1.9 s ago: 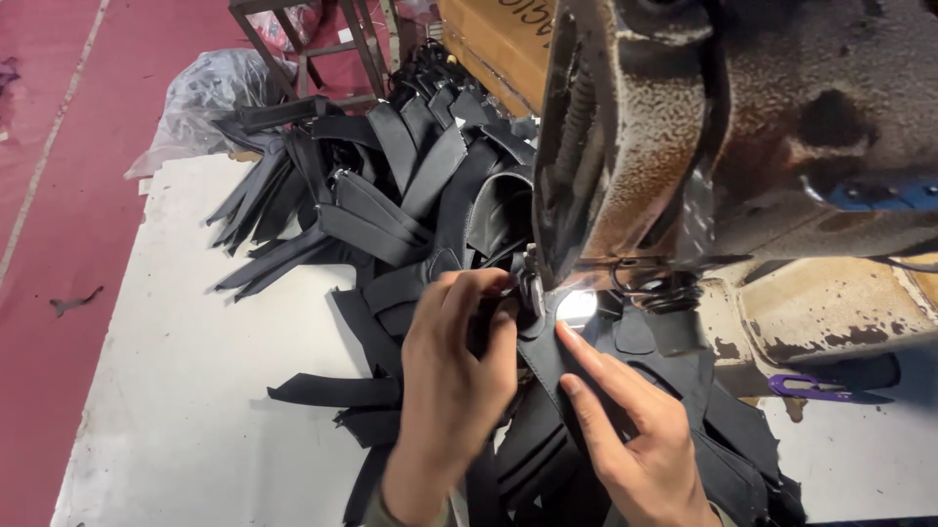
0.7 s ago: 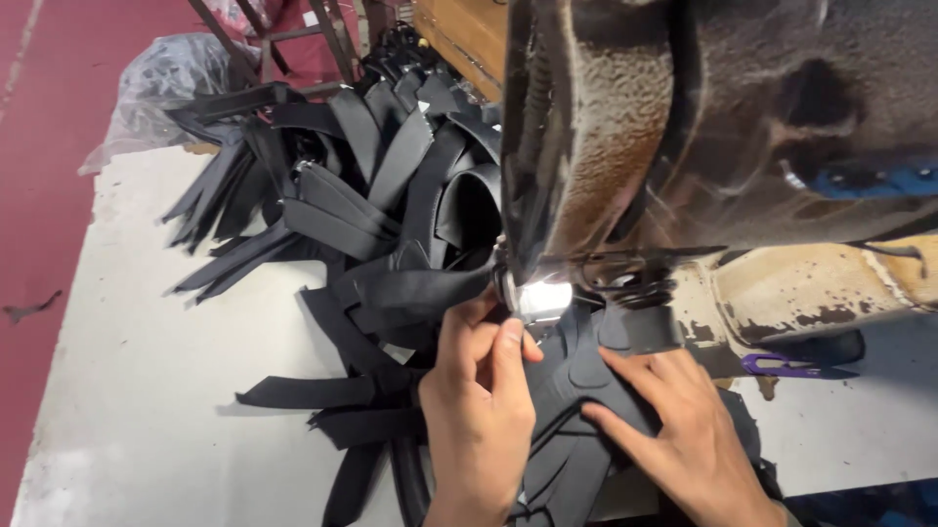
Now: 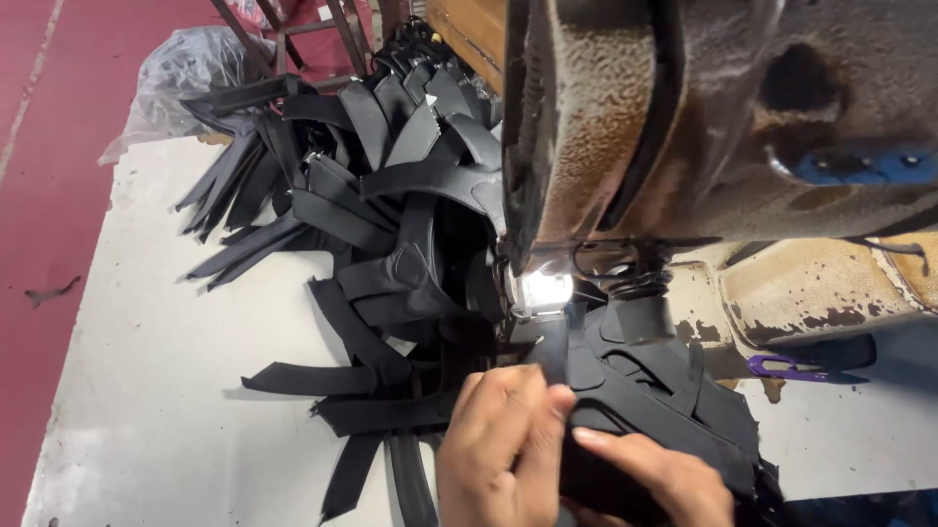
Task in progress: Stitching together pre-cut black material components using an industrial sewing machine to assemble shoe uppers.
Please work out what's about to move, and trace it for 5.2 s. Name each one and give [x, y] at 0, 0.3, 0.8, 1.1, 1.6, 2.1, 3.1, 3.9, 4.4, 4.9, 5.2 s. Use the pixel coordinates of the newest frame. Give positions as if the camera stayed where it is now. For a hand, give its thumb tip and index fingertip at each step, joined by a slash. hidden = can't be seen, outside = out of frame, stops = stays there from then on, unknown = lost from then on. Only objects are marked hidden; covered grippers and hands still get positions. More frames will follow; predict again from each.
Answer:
black Y-shaped strap piece: [575, 471] [532, 444] [509, 377] [503, 344] [509, 313] [513, 301] [471, 212] [489, 239] [455, 231] stops
black Y-shaped strap piece: [585, 372] [585, 372] [585, 372] [585, 372] [585, 372] [585, 372] [585, 372] [585, 372] [598, 421] [575, 485] [541, 459]
left hand: [567, 404]/[558, 372] [517, 360]/[507, 300] [497, 374]/[493, 334] [483, 340]/[490, 308] [472, 308]/[490, 272] [491, 328]/[487, 312] [505, 334]/[505, 308] [581, 420]/[529, 346] [577, 420]/[567, 392] [557, 422]/[555, 397] [515, 356]/[505, 285]
right hand: [576, 518]/[588, 437] [541, 500]/[551, 416] [545, 454]/[552, 372] [525, 415]/[537, 338] [518, 374]/[530, 303] [529, 390]/[531, 329] [622, 297]/[592, 267] [586, 402]/[556, 315] [622, 462]/[622, 392] [623, 512]/[600, 466] [546, 506]/[562, 432]

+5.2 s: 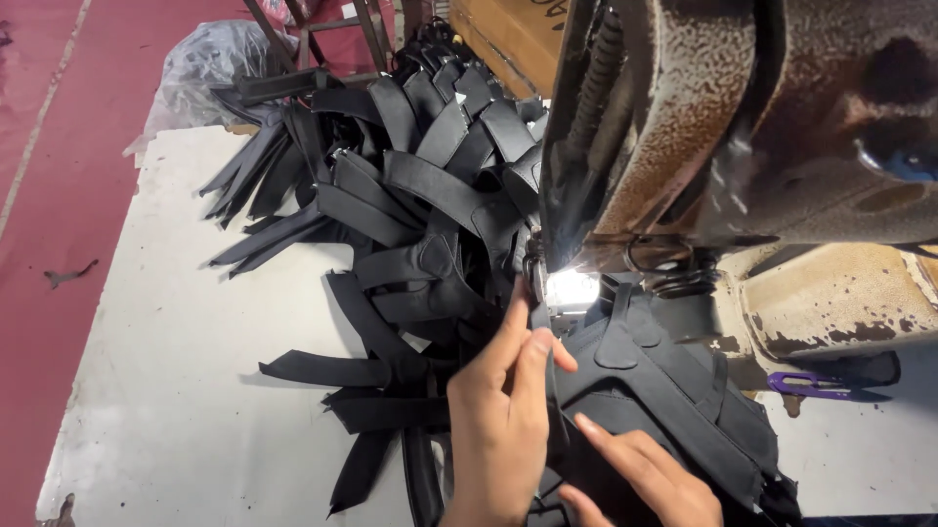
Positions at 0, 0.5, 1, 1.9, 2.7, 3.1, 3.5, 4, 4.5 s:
black Y-shaped strap piece: [564, 446] [538, 361] [541, 322] [555, 293] [534, 264] [515, 213] [508, 219] [510, 231] [535, 186]
black Y-shaped strap piece: [616, 351] [616, 351] hidden hidden hidden hidden hidden hidden [638, 348]
left hand: [542, 343]/[535, 274] [529, 351]/[517, 310] [520, 316]/[528, 279] [526, 321]/[521, 303] [527, 312]/[537, 292] [548, 344]/[534, 293] [549, 364]/[540, 346] [540, 358]/[533, 350] [608, 389]/[589, 342]
right hand: [562, 495]/[581, 423] [564, 440]/[576, 359] [551, 397]/[569, 321] [558, 381]/[568, 315] [594, 325]/[589, 282] [614, 326]/[595, 289] [592, 374]/[559, 314] [619, 389]/[556, 314] [651, 399]/[700, 298]

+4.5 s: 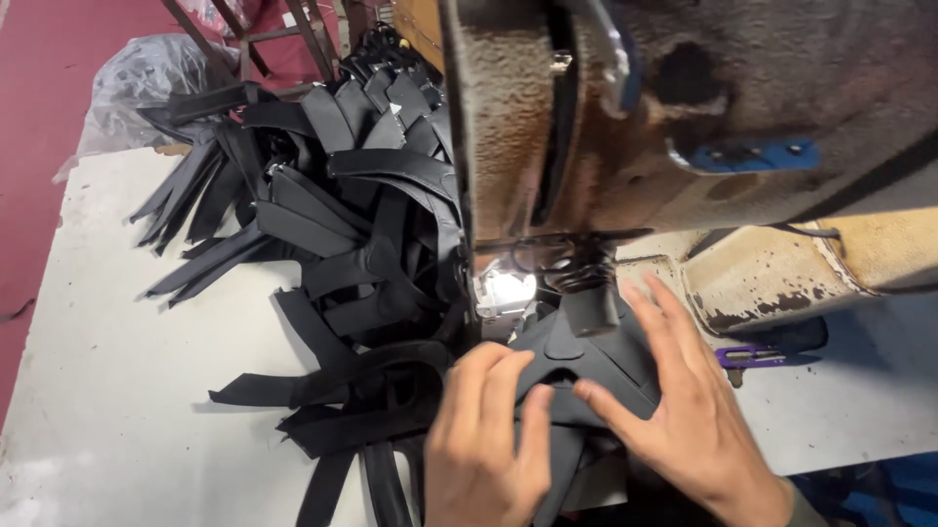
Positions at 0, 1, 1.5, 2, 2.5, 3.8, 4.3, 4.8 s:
stack of black strap pieces: [586, 395] [629, 403] [648, 366] [659, 365] [628, 378] stops
black Y-shaped strap piece: [564, 346] [621, 364] [649, 322] [655, 316] [651, 315] [510, 471] [487, 403] [461, 349]
left hand: [539, 389]/[516, 344] [593, 466]/[562, 366] [604, 434]/[562, 324] [645, 415]/[647, 368] [646, 394]/[584, 312] [481, 382]/[465, 310] [465, 334]/[461, 284] [445, 348]/[446, 313]
right hand: [587, 393]/[626, 290] [647, 494]/[685, 373] [657, 428]/[730, 312] [686, 375]/[687, 322] [791, 376]/[770, 326] [528, 519]/[541, 438] [507, 465]/[509, 385] [497, 424]/[501, 342]

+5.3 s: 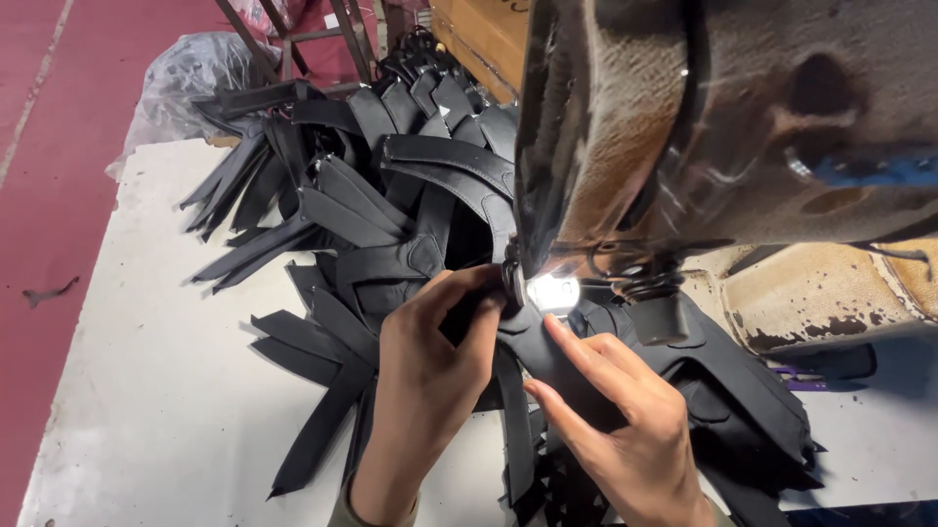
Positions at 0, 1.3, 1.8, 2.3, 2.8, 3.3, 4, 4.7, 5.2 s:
black Y-shaped strap piece: [516, 322] [517, 315] [455, 221] [457, 227] [501, 219] [488, 201] stops
black Y-shaped strap piece: [683, 340] [683, 340] [683, 340] [683, 340] [683, 340] [566, 467] [527, 388] [518, 324] [528, 310]
left hand: [492, 311]/[509, 282] [484, 307]/[498, 284] [495, 323]/[504, 304] [520, 340]/[505, 300] [528, 364]/[516, 317] [539, 391]/[537, 324] [513, 367]/[494, 309] [488, 319]/[499, 285] [488, 313]/[506, 284]
right hand: [533, 392]/[547, 319] [534, 380]/[540, 307] [572, 327]/[569, 298] [607, 317]/[608, 289] [688, 361]/[693, 306] [557, 514]/[564, 442] [548, 456]/[550, 373] [530, 396]/[544, 321] [549, 364]/[551, 293]

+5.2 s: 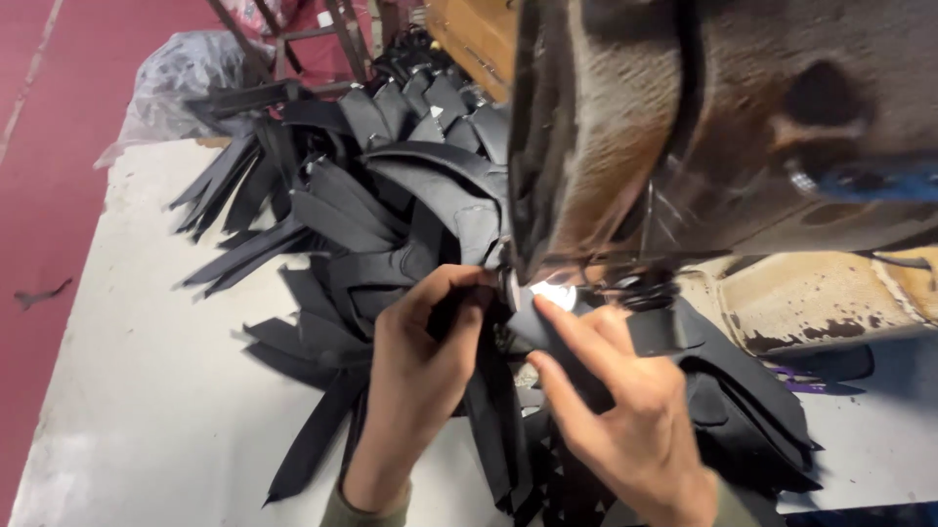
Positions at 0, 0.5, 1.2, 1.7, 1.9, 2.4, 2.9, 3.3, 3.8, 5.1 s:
black Y-shaped strap piece: [520, 315] [515, 315] [521, 322] [453, 235] [457, 236] [466, 244] [454, 241] stops
black Y-shaped strap piece: [677, 334] [677, 334] [677, 334] [677, 334] [677, 334] [677, 334] [677, 334] [645, 381] [535, 446] [523, 315]
left hand: [480, 317]/[499, 288] [489, 331]/[491, 309] [486, 300]/[503, 284] [498, 351]/[502, 332] [508, 360]/[500, 318] [526, 391]/[509, 348] [566, 421]/[553, 370] [523, 394]/[521, 400] [515, 350]/[504, 282] [482, 310]/[500, 269]
right hand: [543, 369]/[544, 297] [533, 398]/[528, 337] [539, 386]/[541, 308] [576, 329]/[553, 299] [574, 384]/[530, 328] [583, 413]/[524, 337] [678, 372]/[691, 295] [683, 438]/[685, 364] [543, 501]/[557, 421] [520, 383]/[539, 311]

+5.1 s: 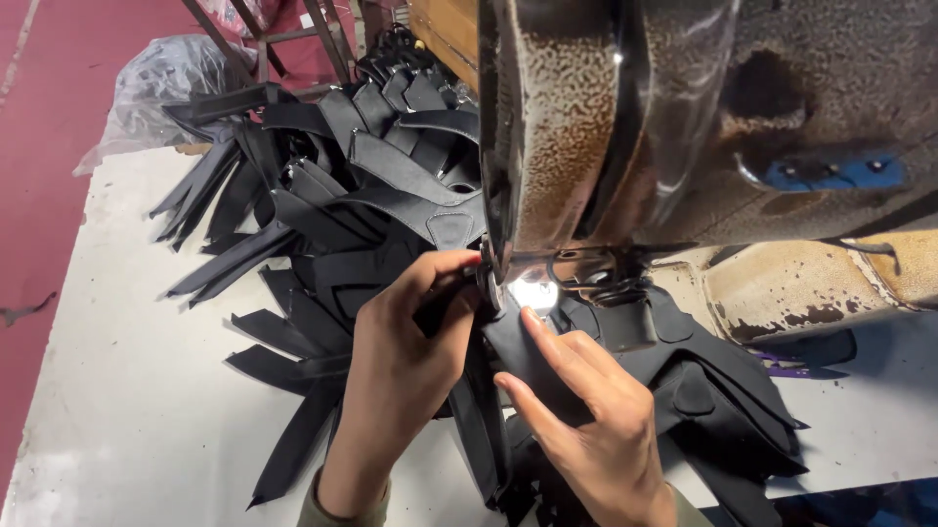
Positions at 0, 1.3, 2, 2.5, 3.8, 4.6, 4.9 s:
black Y-shaped strap piece: [501, 316] [507, 323] [482, 247] [475, 251] [463, 252] [424, 259] [424, 259]
black Y-shaped strap piece: [671, 325] [671, 325] [671, 325] [671, 325] [671, 325] [680, 333] [700, 345]
loose heap of black straps: [359, 293] [359, 293] [359, 293] [359, 293] [359, 293] [325, 295] [311, 304]
left hand: [465, 312]/[482, 270] [458, 313]/[463, 274] [473, 333]/[484, 311] [495, 350]/[497, 316] [529, 405]/[520, 368] [439, 293]/[438, 281] [430, 341]/[412, 346]
right hand: [506, 384]/[522, 311] [542, 384]/[515, 325] [551, 318]/[537, 282] [553, 293]/[554, 279] [580, 396]/[524, 329] [686, 367]/[689, 316] [699, 380]/[715, 334]

